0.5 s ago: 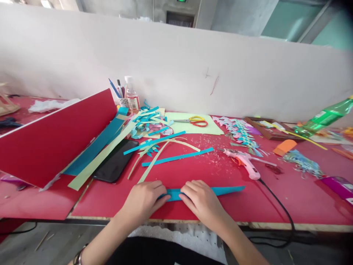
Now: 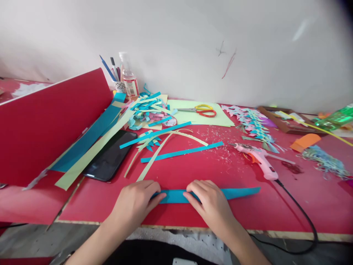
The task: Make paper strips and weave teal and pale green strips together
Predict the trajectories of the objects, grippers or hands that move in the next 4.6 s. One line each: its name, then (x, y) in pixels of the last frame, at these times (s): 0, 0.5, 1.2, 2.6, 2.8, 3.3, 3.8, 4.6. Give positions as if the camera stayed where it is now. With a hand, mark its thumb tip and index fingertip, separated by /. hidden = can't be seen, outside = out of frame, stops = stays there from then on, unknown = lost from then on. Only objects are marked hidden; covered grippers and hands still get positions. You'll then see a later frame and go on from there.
wide teal paper strip: (182, 196) (183, 195) (185, 195) (196, 195) (196, 195) (195, 194) (199, 193) (199, 198)
left hand: (161, 193)/(156, 197) (162, 192)/(156, 197) (152, 190)/(152, 192) (187, 240)/(185, 199) (185, 237)/(185, 199) (177, 231)/(185, 200) (182, 232)/(187, 198) (176, 232)/(182, 201)
right hand: (186, 191)/(189, 197) (184, 189)/(189, 194) (185, 187)/(188, 193) (202, 194)/(208, 194) (214, 192)/(219, 194) (236, 187)/(241, 194) (249, 188)/(247, 188) (196, 242)/(198, 197)

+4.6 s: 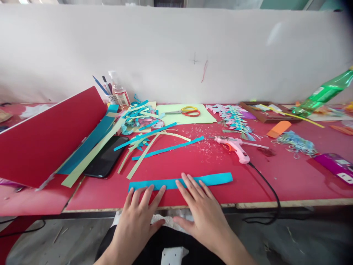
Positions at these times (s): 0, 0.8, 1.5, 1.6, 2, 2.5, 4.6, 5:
wide teal paper strip: (180, 183) (179, 183) (175, 183) (176, 184) (177, 183) (171, 197) (174, 180) (141, 190)
left hand: (162, 213)/(166, 187) (139, 217)/(142, 192) (139, 217)/(141, 191) (139, 218)/(141, 192) (159, 199)/(160, 178) (164, 199)/(162, 201) (91, 161)/(100, 157) (172, 195)/(173, 186)
right hand: (176, 216)/(177, 181) (158, 223)/(163, 185) (212, 202)/(218, 181) (217, 200)/(224, 180) (190, 199)/(186, 178) (184, 196)/(177, 202) (210, 177)/(217, 190) (193, 183)/(194, 191)

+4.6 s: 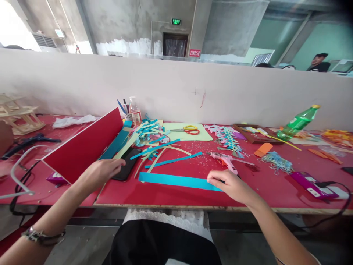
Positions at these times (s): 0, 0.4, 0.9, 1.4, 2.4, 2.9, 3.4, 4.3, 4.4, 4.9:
wide teal paper strip: (181, 181) (162, 184) (162, 185) (151, 187) (169, 188) (170, 187) (171, 183) (174, 183) (175, 183) (174, 180)
left hand: (125, 165)/(128, 162) (182, 186)/(181, 183) (165, 180)/(164, 185) (164, 185)/(165, 186) (157, 199)/(161, 182) (160, 193)/(163, 185) (159, 182)/(161, 184) (169, 187)/(169, 187) (169, 187)/(170, 187) (167, 189)/(169, 188)
right hand: (205, 179)/(209, 189) (194, 180)/(194, 187) (193, 179)/(193, 184) (176, 185)/(175, 187) (193, 184)/(195, 186) (182, 185)/(181, 185) (182, 187)/(178, 186) (178, 190)/(176, 185) (178, 188)/(175, 184) (177, 186)/(175, 188)

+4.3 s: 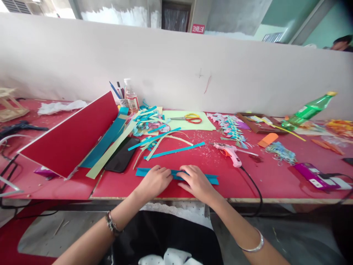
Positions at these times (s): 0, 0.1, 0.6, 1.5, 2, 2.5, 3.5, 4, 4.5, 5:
wide teal paper strip: (176, 175) (177, 175) (176, 172) (170, 178) (168, 179) (168, 179) (166, 179) (165, 179) (169, 179) (175, 176)
left hand: (170, 179)/(170, 178) (171, 179)/(171, 178) (168, 181)/(170, 180) (158, 185)/(155, 187) (152, 184)/(148, 187) (152, 183)/(147, 186) (147, 184)/(141, 187) (141, 185)/(136, 188) (140, 189)/(148, 185) (165, 197)/(169, 184)
right hand: (180, 182)/(178, 177) (180, 180)/(176, 176) (179, 179)/(177, 180) (170, 185)/(174, 186) (168, 183)/(173, 185) (169, 182)/(174, 185) (160, 183)/(165, 185) (160, 183)/(165, 185) (168, 183)/(174, 185) (179, 180)/(181, 182)

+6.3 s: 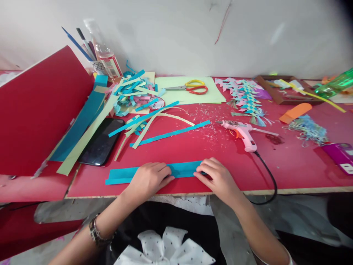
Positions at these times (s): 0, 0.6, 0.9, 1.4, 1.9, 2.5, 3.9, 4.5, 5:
left hand: (172, 177)/(165, 177) (167, 174)/(161, 177) (185, 174)/(179, 174) (175, 173)/(170, 175) (161, 176)/(155, 177) (162, 179)/(156, 176) (169, 205)/(173, 178) (168, 203)/(172, 178) (172, 197)/(174, 176)
right hand: (197, 172)/(198, 176) (195, 171)/(202, 175) (197, 171)/(202, 174) (208, 168)/(209, 171) (207, 167)/(209, 171) (176, 174)/(179, 176) (181, 172)/(185, 175) (204, 170)/(209, 172) (196, 177)/(192, 170)

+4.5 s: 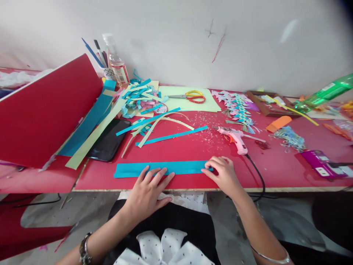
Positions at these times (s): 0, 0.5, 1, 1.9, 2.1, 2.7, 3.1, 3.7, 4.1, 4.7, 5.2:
left hand: (171, 197)/(175, 174) (175, 190)/(176, 172) (168, 172)/(170, 170) (168, 171)/(163, 172) (167, 170)/(163, 171) (168, 173)/(164, 171) (159, 173)/(156, 173) (132, 176)/(135, 175) (117, 178)/(123, 173) (149, 198)/(153, 176) (128, 198)/(131, 179)
right hand: (203, 168)/(207, 171) (196, 173)/(193, 167) (180, 172)/(180, 171) (179, 168)/(180, 171) (179, 168)/(181, 171) (177, 172)/(180, 171) (191, 169)/(193, 169) (211, 167)/(213, 168) (211, 168)/(213, 169) (211, 168)/(211, 167) (185, 179)/(184, 163)

